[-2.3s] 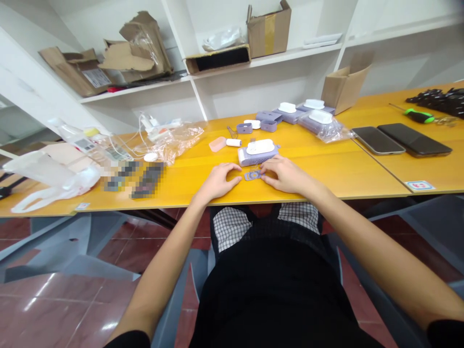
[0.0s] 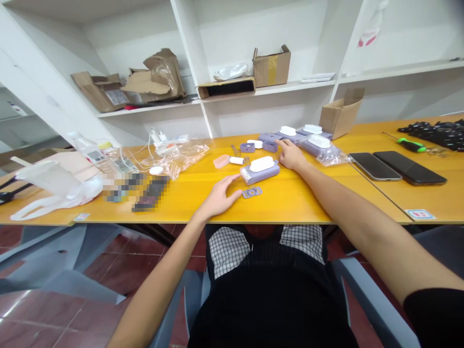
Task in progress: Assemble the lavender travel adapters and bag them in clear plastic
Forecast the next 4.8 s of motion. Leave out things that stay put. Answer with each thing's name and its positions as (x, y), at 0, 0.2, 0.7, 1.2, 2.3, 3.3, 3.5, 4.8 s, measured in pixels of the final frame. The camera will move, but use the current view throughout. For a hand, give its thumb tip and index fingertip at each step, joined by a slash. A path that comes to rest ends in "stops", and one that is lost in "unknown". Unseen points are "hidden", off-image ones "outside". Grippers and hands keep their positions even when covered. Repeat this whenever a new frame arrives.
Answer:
small flat lavender plate: (252, 192) (255, 191) (253, 194) (249, 196) (248, 199) hidden hidden (277, 157)
lavender end cap: (270, 147) (270, 146) (278, 145) (271, 152) (256, 164) (305, 144) (317, 151) (310, 154)
left hand: (242, 190)/(243, 175) (253, 190)/(246, 173) (253, 185)/(251, 182) (254, 185)/(255, 175) (258, 187)/(259, 181) (247, 183)/(244, 170) (257, 188)/(252, 165) (251, 174)/(246, 161)
right hand: (282, 154)/(275, 142) (276, 154)/(273, 145) (281, 153)/(281, 153) (274, 161)/(272, 148) (264, 174)/(251, 170) (297, 152)/(303, 139) (310, 157)/(316, 147) (302, 161)/(313, 156)

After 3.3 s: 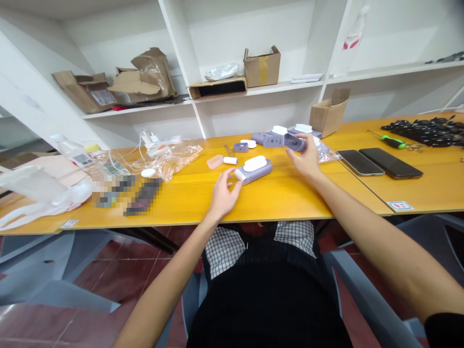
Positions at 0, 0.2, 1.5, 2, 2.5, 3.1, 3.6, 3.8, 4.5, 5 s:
lavender end cap: (294, 143) (305, 150) (299, 153) (301, 150) (296, 156) (295, 157) (278, 164) (280, 164) stops
left hand: (241, 183)/(237, 170) (251, 187)/(245, 165) (244, 174)/(239, 161) (243, 174)/(238, 161) (242, 172)/(238, 161) (245, 177)/(242, 164) (248, 178)/(243, 162) (249, 178)/(243, 161) (249, 180)/(245, 161) (251, 182)/(248, 164)
right hand: (288, 151)/(293, 139) (300, 156)/(306, 145) (293, 159)/(303, 155) (296, 156)/(304, 152) (293, 159)/(300, 156) (290, 160)/(296, 158) (280, 163)/(280, 158) (281, 164)/(280, 155) stops

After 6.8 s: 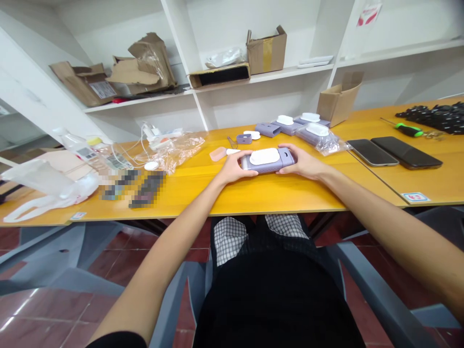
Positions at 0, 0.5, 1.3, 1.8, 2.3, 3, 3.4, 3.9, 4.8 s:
lavender end cap: (286, 157) (277, 153) (281, 158) stops
clear plastic bag: (180, 152) (180, 152) (180, 152) (180, 152) (180, 152) (180, 152) (180, 152) (180, 152) (205, 169)
left hand: (257, 174)/(254, 153) (257, 165)/(250, 150) (252, 170)/(250, 154) (252, 171)/(249, 156) (240, 164)/(242, 151) (241, 167)/(243, 158) (242, 167)/(243, 157) (232, 160)/(235, 156) (188, 170)/(190, 161)

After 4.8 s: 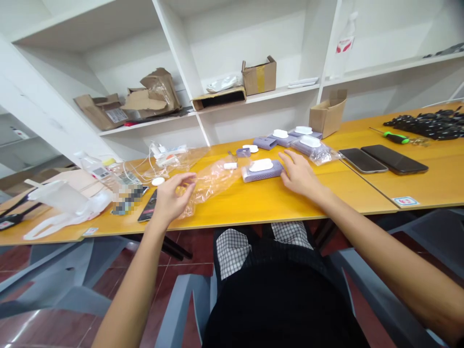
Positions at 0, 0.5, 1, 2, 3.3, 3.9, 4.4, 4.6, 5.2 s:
lavender adapter body with white oval top: (261, 170) (261, 170) (261, 170) (262, 169) (282, 188) (262, 189) (254, 188) stops
lavender end cap: (277, 167) (277, 167) (277, 167) (279, 168) (305, 187) (283, 189) (272, 189) (269, 189) (275, 189)
clear plastic bag: (209, 183) (230, 195) (231, 188) (237, 198) (238, 192) (207, 186) (207, 186) (205, 186) (202, 184)
left hand: (194, 184)/(195, 177) (199, 209)/(198, 188) (192, 205)/(186, 192) (219, 210)/(218, 185) (230, 190)/(231, 182) (247, 188)/(249, 183) (248, 196)/(250, 179) (251, 195)/(252, 181) (244, 184)/(243, 187)
right hand: (281, 173)/(277, 156) (270, 188)/(265, 191) (269, 190)/(267, 194) (278, 176)/(266, 166) (298, 201)/(298, 181) (277, 201)/(277, 188) (266, 200)/(268, 188) (264, 200)/(272, 189) (270, 201)/(287, 197)

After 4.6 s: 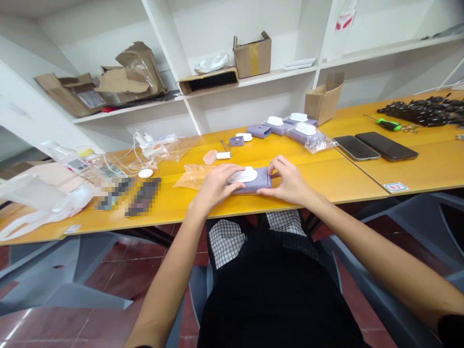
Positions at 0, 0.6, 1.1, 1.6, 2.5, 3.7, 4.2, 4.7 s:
lavender adapter body with white oval top: (246, 180) (249, 178) (245, 180) (211, 181) (230, 178) (247, 186) (246, 178) (249, 178)
lavender end cap: (264, 179) (270, 178) (261, 179) (255, 178) (245, 178) (251, 169) (252, 162) (256, 160)
clear plastic bag: (196, 177) (192, 174) (202, 179) (219, 183) (233, 178) (244, 180) (244, 174) (247, 172)
left hand: (245, 185)/(246, 170) (237, 174)/(236, 177) (248, 193)/(246, 168) (254, 195)/(260, 167) (237, 185)/(234, 161) (240, 171)/(235, 158) (239, 153)/(236, 153) (240, 153)/(237, 151)
right hand: (258, 191)/(267, 178) (265, 191)/(282, 187) (258, 190)/(270, 192) (261, 189)/(255, 187) (255, 173)/(253, 158) (258, 162)/(265, 154) (256, 152)/(259, 145) (253, 155)/(262, 154)

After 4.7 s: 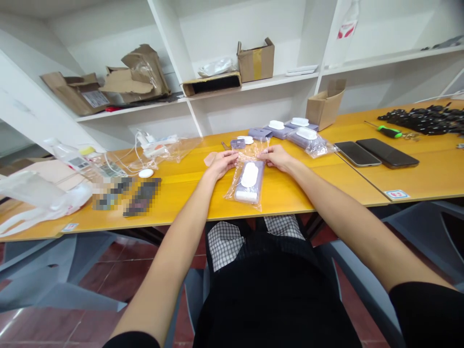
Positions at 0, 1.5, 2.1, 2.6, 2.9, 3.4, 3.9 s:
left hand: (241, 156)/(238, 154) (239, 157)/(234, 154) (242, 159)/(235, 150) (239, 156)/(232, 148) (239, 158)/(235, 156) (245, 159)/(238, 156) (249, 163)/(243, 154)

